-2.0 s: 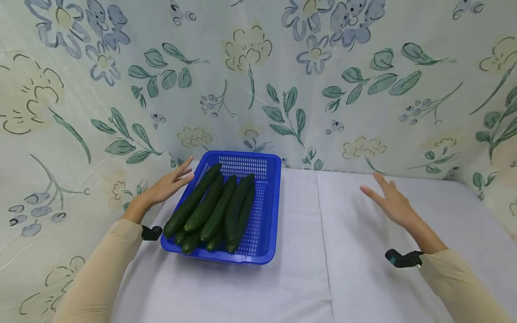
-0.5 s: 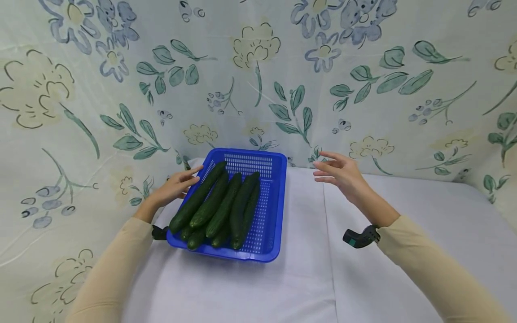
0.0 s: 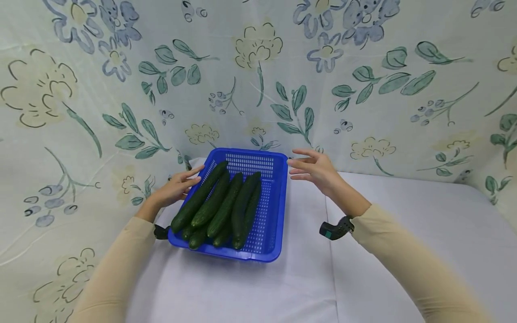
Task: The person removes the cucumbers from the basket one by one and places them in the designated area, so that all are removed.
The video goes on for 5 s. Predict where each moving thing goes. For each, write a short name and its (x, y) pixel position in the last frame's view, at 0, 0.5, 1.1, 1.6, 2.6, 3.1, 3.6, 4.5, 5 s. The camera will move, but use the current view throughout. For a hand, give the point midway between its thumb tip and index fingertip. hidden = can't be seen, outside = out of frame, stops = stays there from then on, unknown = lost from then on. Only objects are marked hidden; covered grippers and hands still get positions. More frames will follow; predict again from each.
right hand: (295, 156) (267, 164) (251, 174) (244, 182) (242, 188) (245, 187) (250, 186) (252, 183) (257, 176)

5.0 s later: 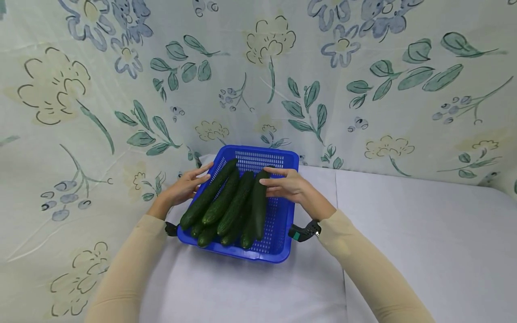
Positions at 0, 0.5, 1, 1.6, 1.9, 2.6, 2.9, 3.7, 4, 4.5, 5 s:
curved dark green cucumber: (259, 201) (269, 199) (289, 202) (306, 208) (311, 211) (311, 218) stops
right hand: (267, 175) (277, 172) (296, 173) (312, 180) (318, 184) (318, 196) (316, 199) (311, 200) (310, 199) (314, 201) (317, 199)

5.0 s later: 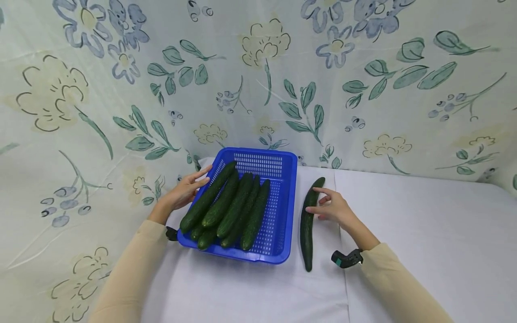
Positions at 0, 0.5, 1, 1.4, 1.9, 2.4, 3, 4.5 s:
right hand: (315, 199) (321, 181) (307, 169) (290, 169) (272, 176) (262, 186) (261, 192) (259, 197)

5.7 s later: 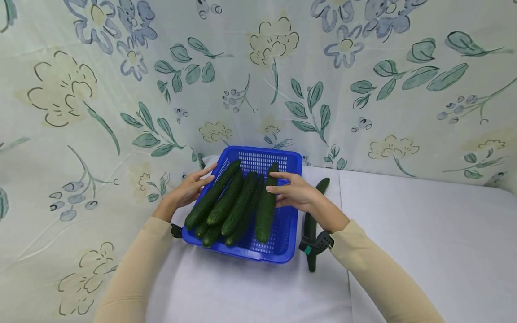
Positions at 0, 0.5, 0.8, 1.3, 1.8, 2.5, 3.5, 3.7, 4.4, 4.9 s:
bumpy dark green cucumber: (267, 203) (284, 203) (294, 205) (311, 208) (325, 214) (333, 220) (332, 222) stops
right hand: (273, 181) (289, 179) (298, 179) (314, 183) (328, 190) (337, 201) (335, 204) stops

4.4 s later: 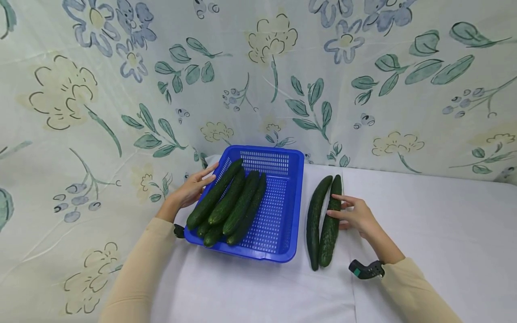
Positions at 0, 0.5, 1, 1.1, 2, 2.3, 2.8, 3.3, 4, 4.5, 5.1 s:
bumpy dark green cucumber: (331, 222) (331, 206) stops
right hand: (336, 204) (337, 206) (342, 199) (342, 194) (309, 172) (294, 173) (272, 177) (254, 180) (247, 187) stops

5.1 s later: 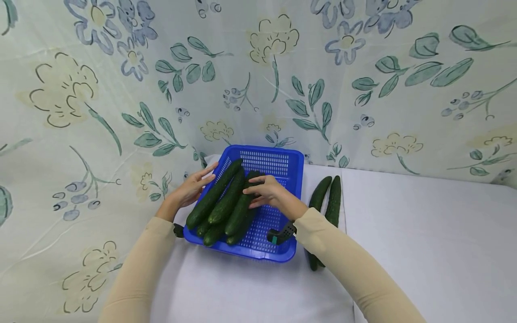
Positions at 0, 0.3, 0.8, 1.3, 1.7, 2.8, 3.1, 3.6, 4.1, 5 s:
straight dark green cucumber: (243, 204) (244, 204) (247, 202) (258, 202) (269, 203) (311, 218) (322, 221) (340, 224) (352, 225) (352, 224)
right hand: (249, 187) (251, 186) (255, 181) (265, 179) (276, 179) (315, 193) (325, 196) (344, 200) (356, 202) (358, 206)

